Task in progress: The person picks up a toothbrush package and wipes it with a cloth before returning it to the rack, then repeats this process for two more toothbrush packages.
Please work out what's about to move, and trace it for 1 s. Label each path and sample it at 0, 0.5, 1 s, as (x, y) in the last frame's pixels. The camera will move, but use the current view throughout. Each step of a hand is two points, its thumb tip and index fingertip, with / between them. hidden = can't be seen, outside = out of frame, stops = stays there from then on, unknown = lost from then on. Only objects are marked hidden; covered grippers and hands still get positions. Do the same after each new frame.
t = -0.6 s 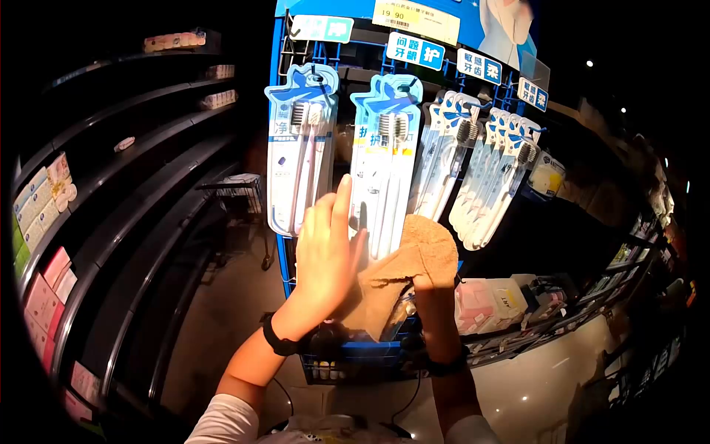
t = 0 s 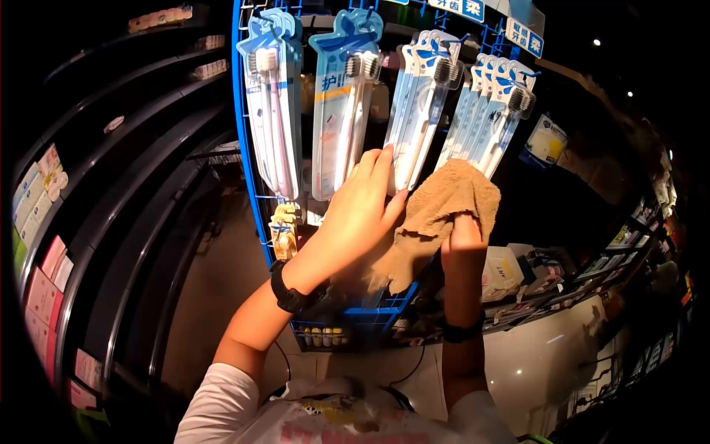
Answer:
brown cleaning cloth: (438, 216) (458, 308) (384, 368)
left hand: (401, 187)/(389, 145) (414, 339)/(417, 290) (364, 343)/(365, 342)
right hand: (451, 199)/(455, 173) (438, 290)/(443, 267) (401, 370)/(397, 358)

